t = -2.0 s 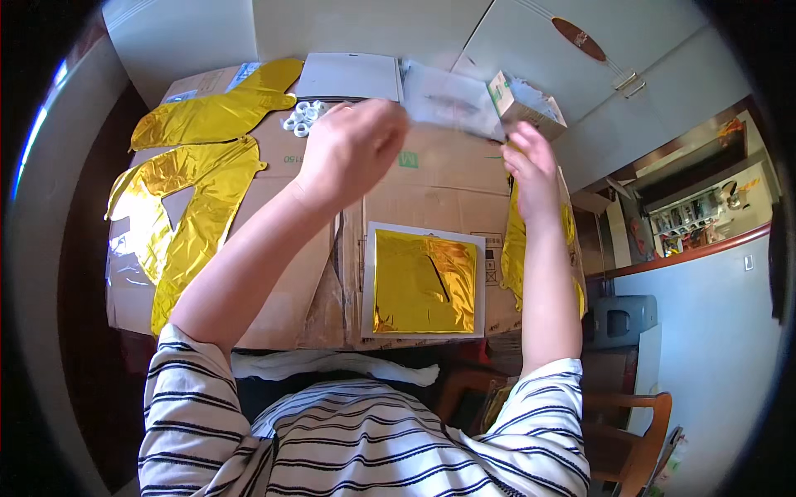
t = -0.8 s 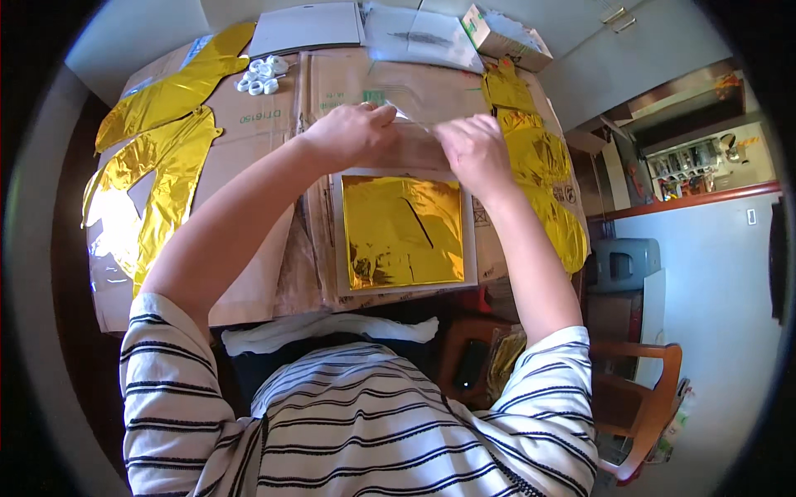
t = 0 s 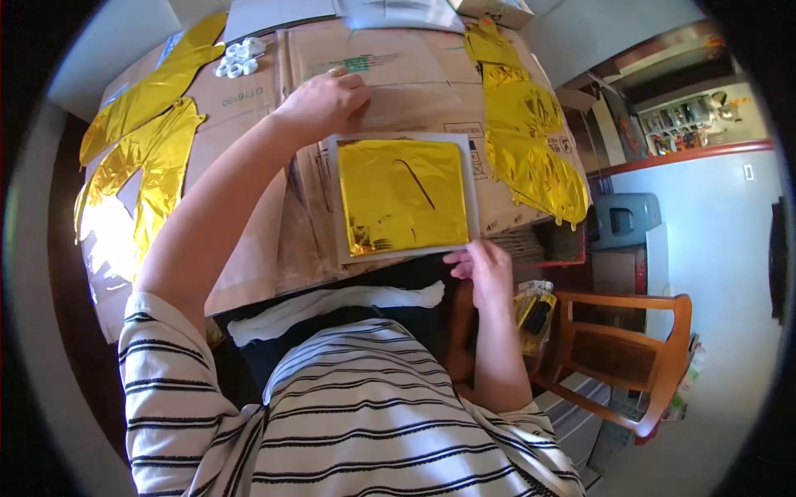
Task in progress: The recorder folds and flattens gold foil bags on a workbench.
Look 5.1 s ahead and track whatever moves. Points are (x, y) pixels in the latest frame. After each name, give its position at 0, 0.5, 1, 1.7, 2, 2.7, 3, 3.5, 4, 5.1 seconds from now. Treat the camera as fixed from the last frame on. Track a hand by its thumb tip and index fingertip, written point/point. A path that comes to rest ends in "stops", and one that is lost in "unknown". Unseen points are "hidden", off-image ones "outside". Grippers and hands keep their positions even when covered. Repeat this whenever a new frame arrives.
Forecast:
folded gold foil balloon: (404, 196) (432, 218) (450, 245) (438, 245) (435, 242) (411, 231) (408, 228) (396, 233) (350, 309) (353, 251)
white backing card: (404, 196) (428, 217) (446, 242) (435, 244) (436, 242) (413, 230) (409, 227) (399, 235) (352, 309) (348, 249)
clear plastic bag with warning text: (400, 84) (400, 87) (396, 99) (372, 148) (368, 154) (364, 157) (352, 152) (374, 170) (350, 261) (349, 231)
left hand: (347, 104)/(364, 91) (347, 115)/(367, 99) (346, 141)/(377, 126) (350, 198)/(381, 156) (349, 194)/(368, 158) (352, 215)/(365, 186) (382, 192)/(384, 181) (322, 218)/(307, 186) (308, 304)/(310, 277) (308, 299)/(269, 243)
right hand: (468, 232)/(456, 244) (481, 247)/(452, 243) (486, 270)/(479, 269) (475, 266)/(469, 261) (463, 270)/(462, 260) (433, 257)/(426, 249) (429, 254)/(422, 246) (429, 262)/(417, 255) (498, 282)/(449, 271) (440, 258)/(422, 242)

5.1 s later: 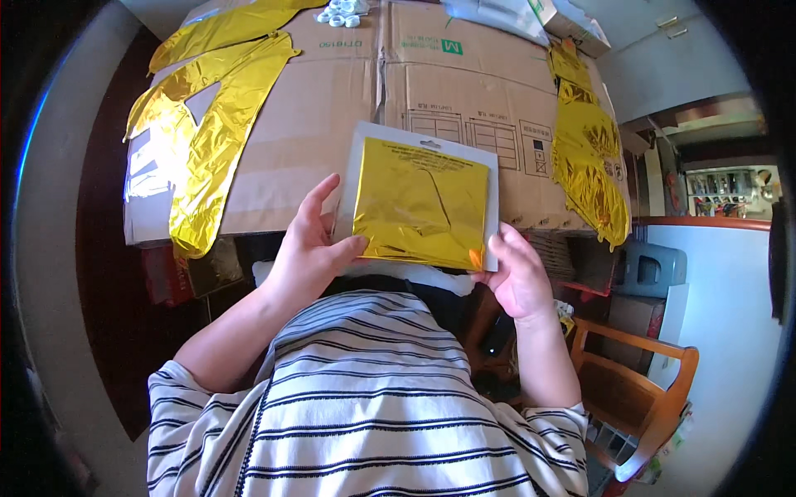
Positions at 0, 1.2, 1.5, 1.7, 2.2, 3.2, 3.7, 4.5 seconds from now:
folded gold foil balloon: (420, 204) (440, 182) (445, 191) (445, 190) (436, 182) (449, 168) (451, 171) (444, 170)
white backing card: (419, 199) (437, 186) (440, 194) (442, 192) (432, 184) (445, 170) stops
clear plastic bag with warning text: (420, 186) (438, 178) (440, 190) (442, 191) (432, 184) (445, 170) stops
left hand: (365, 237)/(338, 178) (372, 231)/(370, 182) (378, 259)/(376, 205) (372, 258)/(373, 229) (366, 257)/(370, 220) (404, 222)/(409, 213) (407, 225)/(411, 217) (408, 227)/(413, 218)
right hand: (497, 234)/(480, 220) (485, 238)/(507, 208) (483, 258)/(511, 216) (486, 258)/(516, 220) (488, 252)/(501, 224) (462, 247)/(459, 231) (443, 257)/(459, 224) (440, 251)/(469, 212)

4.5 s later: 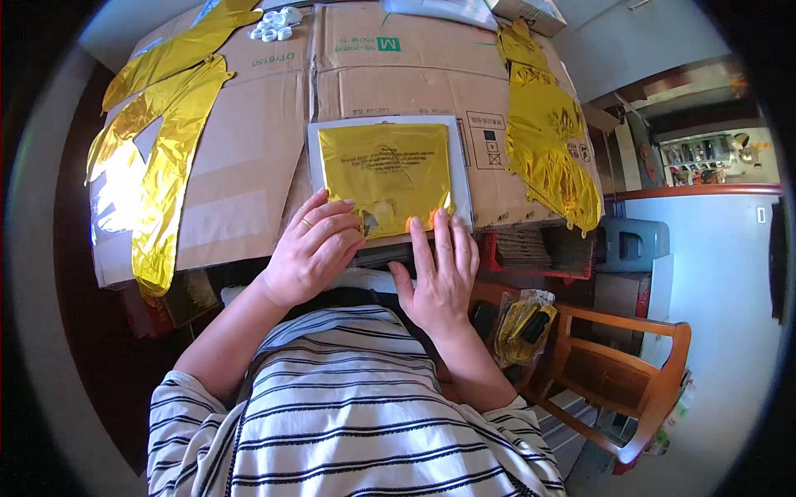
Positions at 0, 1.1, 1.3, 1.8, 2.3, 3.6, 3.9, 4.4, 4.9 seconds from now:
folded gold foil balloon: (387, 178) (392, 181) (391, 181) (388, 177) (387, 176) (390, 164) (393, 130) (400, 179) (394, 193)
white backing card: (389, 178) (392, 179) (391, 179) (390, 178) (388, 177) (390, 156) (392, 125) (390, 124) (384, 102)
clear plastic bag with warning text: (389, 178) (392, 179) (391, 179) (390, 178) (388, 177) (390, 156) (392, 125) (390, 124) (384, 102)
left hand: (355, 243)/(357, 234) (358, 244)/(361, 235) (358, 244)/(360, 233) (358, 243)/(357, 232) (356, 244)/(358, 234) (336, 211)/(337, 102) (340, 169)/(348, 69) (347, 152)/(339, 74) (336, 114)/(339, 58)
right hand: (393, 262)/(418, 218) (446, 239)/(460, 218) (417, 269)/(420, 249) (403, 274)/(402, 250) (395, 254)/(419, 210) (413, 232)/(419, 184) (424, 192)/(425, 154) (435, 240)/(432, 206) (428, 237)/(426, 219)

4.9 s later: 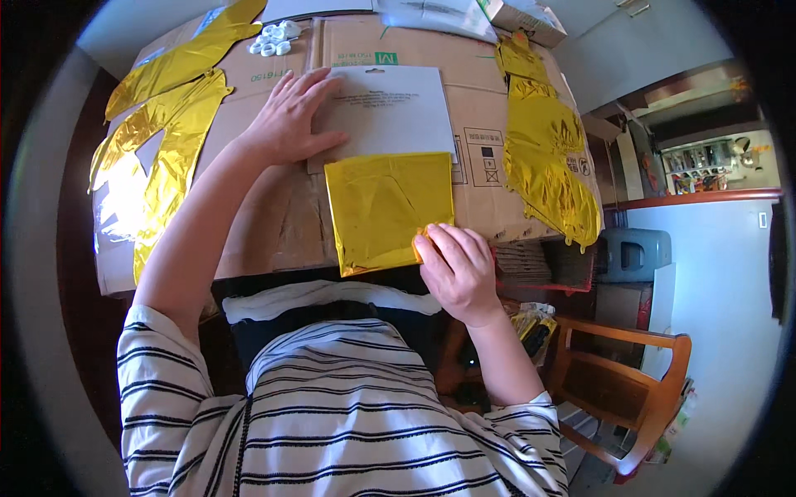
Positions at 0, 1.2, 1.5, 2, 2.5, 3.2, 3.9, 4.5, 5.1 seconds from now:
folded gold foil balloon: (391, 211) (386, 189) (387, 193) stops
white backing card: (382, 118) (383, 97) stops
clear plastic bag with warning text: (382, 118) (383, 98) stops
left hand: (335, 131)/(337, 74) (346, 176)/(350, 142) (377, 205)/(378, 133) stops
right hand: (425, 255)/(422, 238) (440, 218)/(451, 202) (446, 216)/(453, 204) (448, 143)/(441, 139) (450, 150)/(446, 148) (445, 147)/(442, 145) (448, 148)/(443, 153) (445, 148)/(435, 146) (443, 147)/(443, 147)

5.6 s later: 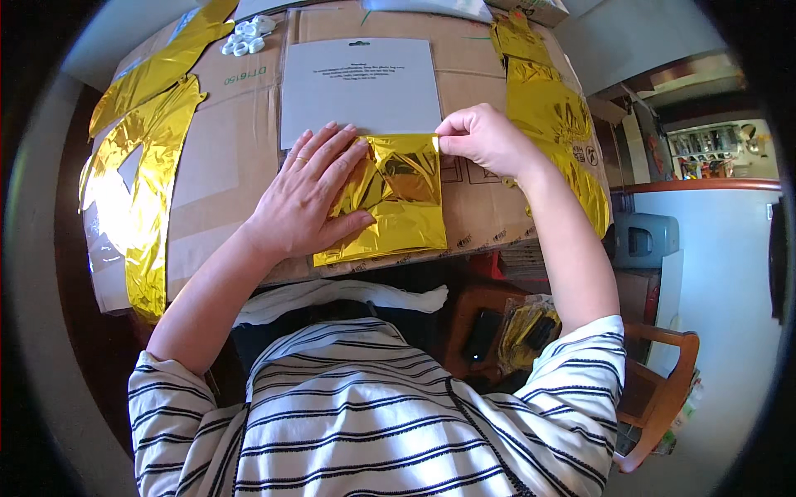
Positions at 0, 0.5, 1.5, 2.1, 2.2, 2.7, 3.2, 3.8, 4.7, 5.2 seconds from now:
left hand: (365, 215)/(363, 139) (364, 212)/(368, 139) (402, 216)/(422, 152) (404, 219)/(421, 151) (403, 219)/(420, 151) (404, 219)/(420, 152) (406, 217)/(417, 147) (405, 228)/(418, 146) (400, 239)/(417, 154) (326, 233)/(314, 141)
right hand: (434, 143)/(434, 146) (439, 140)/(440, 152) (425, 136)/(438, 157) (447, 132)/(455, 139) (447, 134)/(448, 132) (440, 136)/(446, 136) (408, 211)/(421, 145) (458, 242)/(467, 233) (423, 249)/(438, 226) (432, 231)/(452, 202)

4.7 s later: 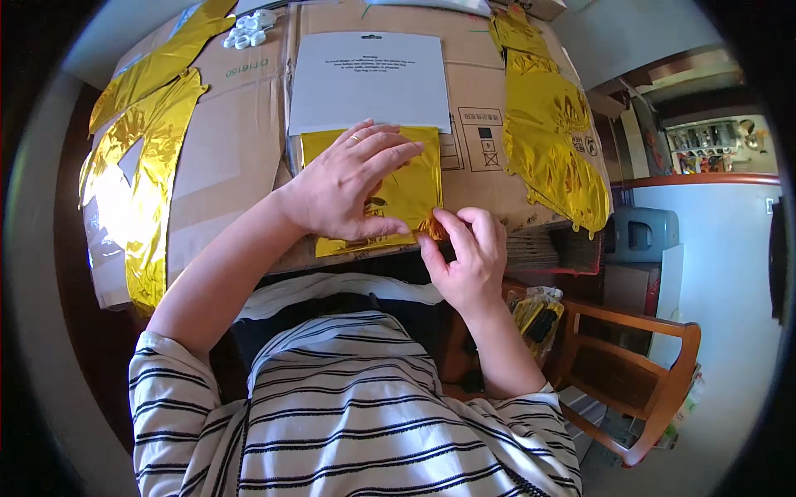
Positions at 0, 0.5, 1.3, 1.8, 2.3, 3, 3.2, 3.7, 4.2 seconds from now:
left hand: (403, 226)/(419, 142) (329, 220)/(317, 129) (401, 247)/(384, 138) (401, 248)/(381, 145) (401, 245)/(383, 145) unknown
right hand: (425, 236)/(440, 213) (434, 217)/(454, 188) (460, 221)/(457, 229) (452, 214)/(448, 221) (452, 201)/(447, 197) (445, 238)/(442, 242) stops

